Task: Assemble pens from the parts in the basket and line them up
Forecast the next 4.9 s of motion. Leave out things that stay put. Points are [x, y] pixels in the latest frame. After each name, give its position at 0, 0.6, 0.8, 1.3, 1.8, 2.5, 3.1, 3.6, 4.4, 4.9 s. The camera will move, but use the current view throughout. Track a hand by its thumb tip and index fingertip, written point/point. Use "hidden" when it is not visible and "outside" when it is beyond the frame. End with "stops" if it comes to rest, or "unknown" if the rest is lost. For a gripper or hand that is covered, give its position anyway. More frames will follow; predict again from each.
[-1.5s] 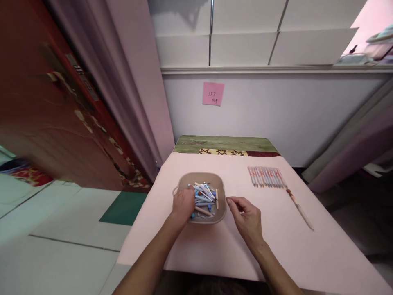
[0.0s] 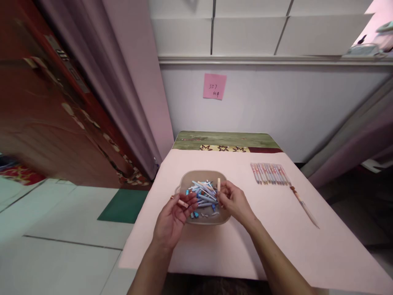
short peach pen top with orange end: [181, 202] [187, 200] [192, 200] [195, 187] [174, 183] [193, 188] [182, 184] [172, 184] [185, 191] hidden
peach pen barrel: [219, 188] [222, 185] [224, 185] [215, 183] [224, 177] [220, 183] [227, 184] [213, 185] [208, 196] [206, 200]
left hand: [181, 196]/[183, 197] [189, 193]/[192, 190] [195, 192]/[197, 189] [203, 186]/[202, 184] [180, 176]/[179, 174] [199, 188]/[198, 186] [185, 181]/[183, 182] [174, 181]/[172, 181] [195, 193]/[192, 193] [186, 191]/[190, 194]
right hand: [218, 192]/[215, 191] [224, 186]/[219, 188] [226, 185]/[222, 187] [217, 190]/[213, 188] [223, 183]/[224, 180] [218, 188]/[220, 189] [221, 185]/[221, 186] [206, 186]/[205, 188] [207, 197]/[209, 200] [208, 199]/[211, 204]

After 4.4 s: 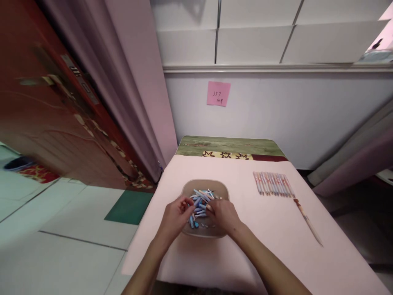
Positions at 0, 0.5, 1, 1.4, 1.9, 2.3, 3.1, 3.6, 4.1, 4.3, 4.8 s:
short peach pen top with orange end: [186, 204] hidden hidden hidden [187, 193] hidden hidden hidden [198, 210] [200, 213] hidden
peach pen barrel: [209, 207] [207, 210] [222, 202] [222, 201] [227, 191] [230, 183] hidden hidden [213, 207] [215, 212] [227, 205]
left hand: [196, 207]/[193, 207] [188, 202]/[192, 205] [201, 206]/[206, 212] [198, 203]/[201, 207] [186, 193]/[186, 195] [194, 196]/[194, 199] [198, 216]/[200, 209] [194, 202]/[198, 204] [203, 200]/[205, 201] [206, 203]/[208, 202] [203, 208]/[204, 210]
right hand: [208, 209]/[210, 212] [209, 211]/[212, 216] [217, 202]/[217, 206] [217, 203]/[215, 205] [200, 216]/[201, 216] [220, 184]/[220, 186] [210, 210]/[210, 210] [216, 199]/[217, 200] [214, 207]/[211, 210] [216, 210]/[211, 216] [228, 212]/[226, 211]

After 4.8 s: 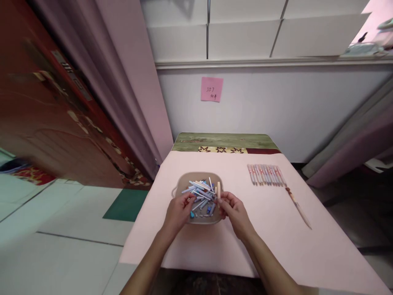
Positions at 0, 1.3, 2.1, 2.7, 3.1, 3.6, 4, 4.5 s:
short peach pen top with orange end: hidden [180, 199] [166, 192] [182, 196] [170, 193] [174, 193] stops
peach pen barrel: [219, 193] [217, 190] [225, 186] [204, 204] [203, 214] stops
left hand: [196, 197]/[197, 199] [177, 191]/[186, 190] [171, 187]/[171, 185] [181, 193]/[182, 189] [169, 192]/[170, 188] [173, 192]/[174, 188] stops
right hand: [219, 198]/[217, 198] [213, 192]/[214, 192] [220, 187]/[219, 186] [207, 205]/[205, 206] [211, 204]/[208, 207] [211, 204]/[209, 207] stops

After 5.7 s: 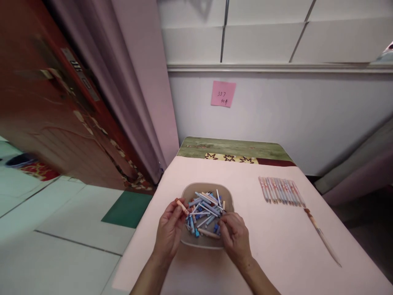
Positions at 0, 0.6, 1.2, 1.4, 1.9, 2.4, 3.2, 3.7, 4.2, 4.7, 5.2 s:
short peach pen top with orange end: [182, 206] [174, 198] [180, 201] [184, 201] hidden hidden hidden hidden [174, 199] [179, 193] [176, 194]
peach pen barrel: [209, 234] [209, 234] [209, 234] [209, 234] [209, 234] [204, 216] [205, 212] [203, 211] [215, 197] [198, 209] [179, 220]
thin white ink refill: hidden [201, 209] [201, 206] [213, 190] [188, 203] [168, 194] [183, 194] [193, 198] hidden hidden hidden
left hand: [181, 205]/[182, 199] [173, 197]/[175, 193] [179, 200]/[181, 197] [184, 200]/[183, 197] [187, 197]/[183, 202] [170, 191]/[167, 195] [184, 190]/[182, 193] [199, 198]/[196, 200] [181, 195]/[184, 192] [185, 191]/[187, 186] [185, 197]/[186, 196]
right hand: [223, 222]/[219, 225] [221, 206]/[219, 206] [205, 205]/[204, 207] [212, 196]/[210, 198] [201, 208]/[201, 214] [204, 216]/[207, 220] [207, 214]/[203, 214] [204, 215]/[202, 213] [218, 203]/[214, 204] [201, 221]/[197, 215] [197, 223]/[197, 225]

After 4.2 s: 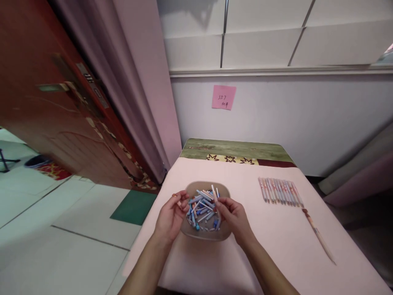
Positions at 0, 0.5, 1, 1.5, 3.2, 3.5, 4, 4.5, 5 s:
short peach pen top with orange end: [177, 199] [181, 193] [178, 195] [165, 195] [179, 203] stops
peach pen barrel: [215, 197] [198, 209] [180, 217] [167, 221] [176, 229] stops
left hand: [183, 195]/[185, 193] [186, 191]/[189, 187] [186, 197]/[187, 196] [174, 199]/[172, 204] [187, 207]/[186, 205] stops
right hand: [216, 203]/[213, 204] [201, 219]/[197, 214] [197, 220]/[198, 222] [220, 201]/[218, 202] unknown

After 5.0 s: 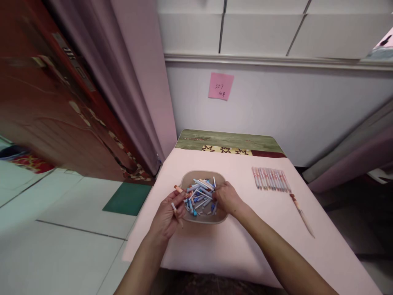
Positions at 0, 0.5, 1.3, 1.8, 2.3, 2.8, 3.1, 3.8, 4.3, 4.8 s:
short peach pen top with orange end: [179, 190] [180, 190] [175, 189] [174, 189] [175, 191] [189, 186] [188, 187] [190, 190] [190, 188] [191, 186]
peach pen barrel: [177, 214] [177, 215] [173, 214] [172, 213] [174, 215] [187, 208] [187, 208] [190, 212] [190, 210] [192, 209]
left hand: [187, 194]/[186, 193] [188, 194]/[186, 193] [183, 193]/[181, 191] [181, 193]/[181, 191] [183, 194]/[182, 192] [196, 188]/[194, 190] [195, 187]/[193, 190] [197, 191]/[195, 192] [198, 189]/[196, 190] [198, 187]/[197, 188]
right hand: [218, 199]/[217, 201] [216, 186]/[216, 187] [196, 208]/[192, 208] [194, 206]/[192, 208] [189, 206]/[189, 204] [210, 189]/[209, 184] [209, 195]/[204, 189] [206, 197]/[202, 186] [203, 201]/[200, 194] [211, 191]/[211, 192]

